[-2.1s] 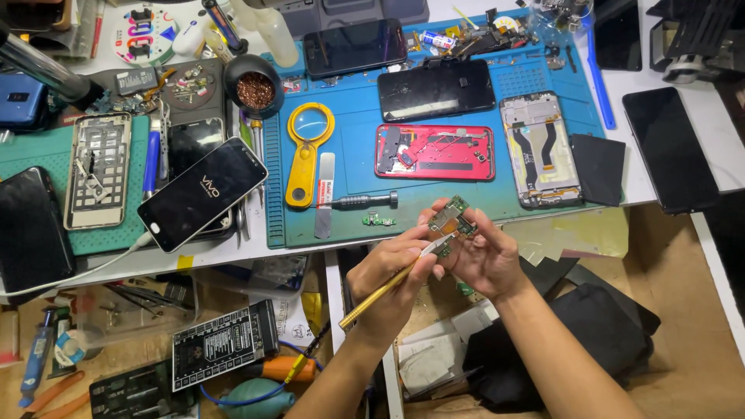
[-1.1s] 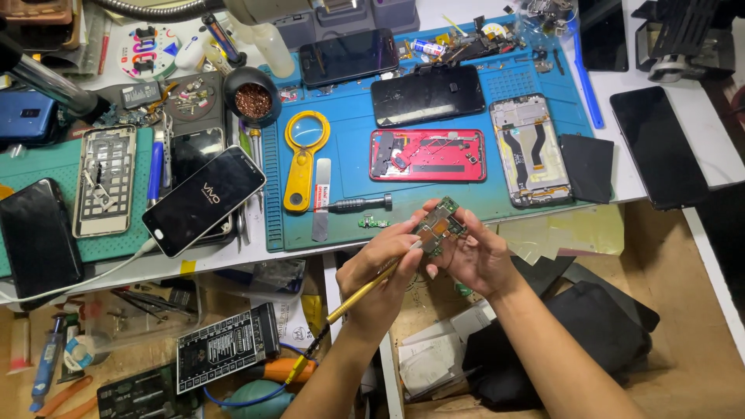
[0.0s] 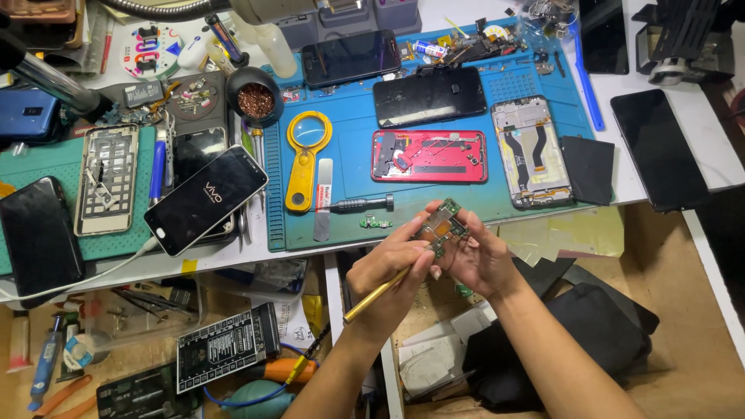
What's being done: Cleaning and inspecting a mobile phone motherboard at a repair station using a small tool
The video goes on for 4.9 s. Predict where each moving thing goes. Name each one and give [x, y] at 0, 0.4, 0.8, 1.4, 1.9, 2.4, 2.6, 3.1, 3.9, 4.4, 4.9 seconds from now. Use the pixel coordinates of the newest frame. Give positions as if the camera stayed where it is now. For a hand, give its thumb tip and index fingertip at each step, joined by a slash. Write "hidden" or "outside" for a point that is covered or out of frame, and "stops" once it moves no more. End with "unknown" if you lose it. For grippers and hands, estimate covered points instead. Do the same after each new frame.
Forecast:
green phone motherboard: [442, 227] [442, 226] [442, 226] [443, 227] [444, 227] [447, 228] [446, 228] [453, 227] stops
gold-handled craft knife: [384, 289] [383, 291] [387, 294] [387, 292] [386, 296] [387, 298] [387, 300] [390, 304] [393, 309] [398, 316] [403, 324]
left hand: [437, 251]/[431, 255] [436, 254]/[431, 258] [437, 255]/[431, 258] [438, 254]/[432, 260] [435, 255]/[430, 259] [437, 258]/[432, 262] [439, 259]/[432, 261] [444, 263]/[444, 263] [442, 267]/[446, 269] [444, 269]/[456, 273] [445, 273]/[462, 274]
right hand: [469, 214]/[428, 206] [472, 213]/[428, 207] [473, 213]/[430, 208] [473, 212]/[431, 208] [472, 211]/[430, 209] [477, 209]/[432, 206] [478, 210]/[433, 205] stops

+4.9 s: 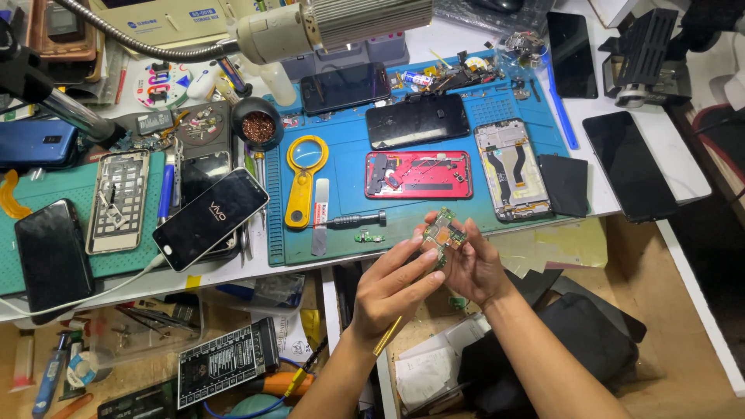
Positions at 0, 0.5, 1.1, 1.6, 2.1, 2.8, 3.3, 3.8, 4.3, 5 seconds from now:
green phone motherboard: [443, 235] [444, 235] [439, 240] [449, 251] [464, 272] [474, 270] [487, 300] [463, 278] [462, 279] [453, 277]
gold-handled craft knife: [393, 326] [395, 325] [353, 316] [315, 214] [325, 218] [338, 224] stops
left hand: [431, 278]/[446, 279] [429, 279]/[444, 276] [383, 275]/[384, 268] [314, 232]/[309, 208] [419, 243]/[391, 179] [465, 306]/[462, 296] [482, 408]/outside [461, 300]/[462, 300] [463, 298]/[460, 300] [463, 299]/[455, 299]
right hand: [468, 222]/[427, 218] [469, 220]/[428, 216] [470, 220]/[427, 217] [482, 224]/[429, 223] [493, 236]/[432, 249] [504, 250]/[446, 225] [507, 297]/[464, 252] [481, 287]/[450, 237] [473, 297]/[452, 245] [459, 297]/[444, 246]

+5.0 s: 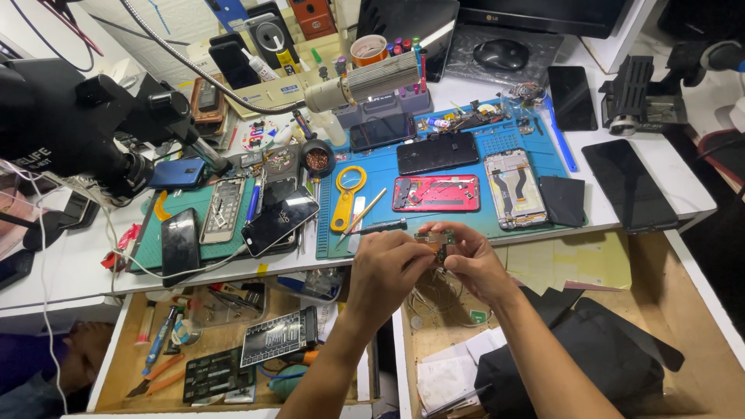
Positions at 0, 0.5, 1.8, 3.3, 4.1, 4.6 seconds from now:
right hand: [443, 263]/[435, 228] [444, 260]/[435, 228] [443, 256]/[436, 224] [449, 250]/[437, 221] [451, 240]/[430, 220] [448, 239]/[427, 222]

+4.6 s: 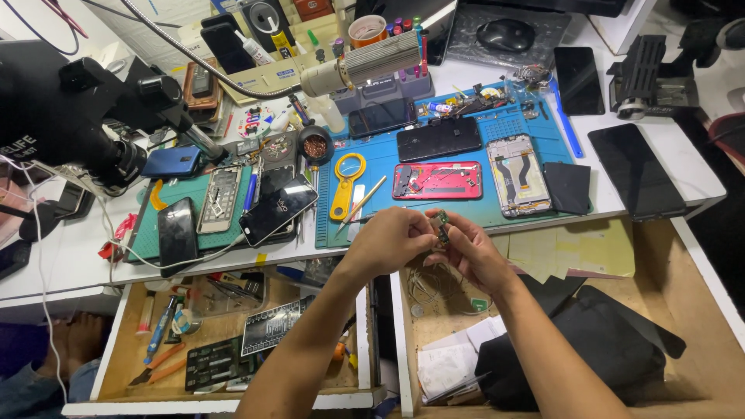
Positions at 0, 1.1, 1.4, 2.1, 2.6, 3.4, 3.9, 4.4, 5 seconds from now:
left hand: [434, 239]/[432, 240] [436, 233]/[438, 225] [442, 230]/[441, 227] [442, 231]/[435, 230] [440, 227]/[437, 228] [441, 230]/[435, 233] stops
right hand: [451, 230]/[430, 212] [466, 218]/[436, 206] [465, 221]/[440, 205] [452, 229]/[440, 204] stops

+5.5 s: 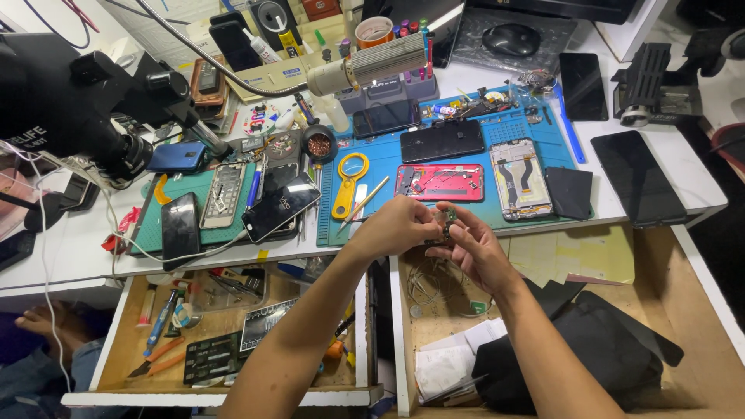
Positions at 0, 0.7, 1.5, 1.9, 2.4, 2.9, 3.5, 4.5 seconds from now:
green phone motherboard: [446, 225] [446, 225] [445, 226] [446, 226] [449, 230] [442, 249] [432, 251] [433, 248]
left hand: [440, 230]/[433, 239] [440, 231]/[434, 239] [438, 231]/[433, 240] [440, 232]/[433, 239] [427, 225]/[428, 224] [436, 190]/[433, 190] [461, 193]/[457, 194] [455, 180]/[449, 182]
right hand: [454, 229]/[441, 205] [453, 230]/[439, 206] [452, 231]/[438, 207] [455, 230]/[439, 207] [478, 219]/[443, 208] [454, 227]/[429, 231] [442, 229]/[428, 230] [444, 224]/[424, 231]

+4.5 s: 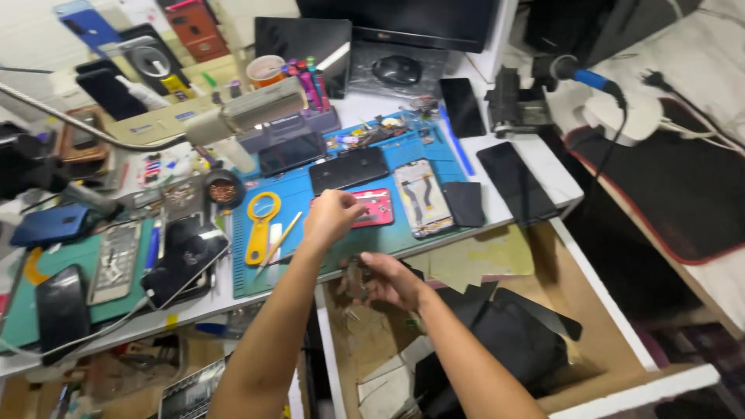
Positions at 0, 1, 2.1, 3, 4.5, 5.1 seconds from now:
green phone motherboard: [355, 279] [362, 282] [371, 262] [327, 279] [331, 277] [359, 260]
left hand: [366, 209]/[362, 211] [365, 207]/[364, 206] [356, 304]/[327, 269] [331, 303]/[261, 280] [318, 301]/[274, 278] [251, 282]/[262, 279]
right hand: [361, 255]/[345, 264] [365, 259]/[346, 265] [388, 241]/[358, 241] [354, 270]/[333, 253] [367, 250]/[340, 248] [376, 240]/[353, 236]

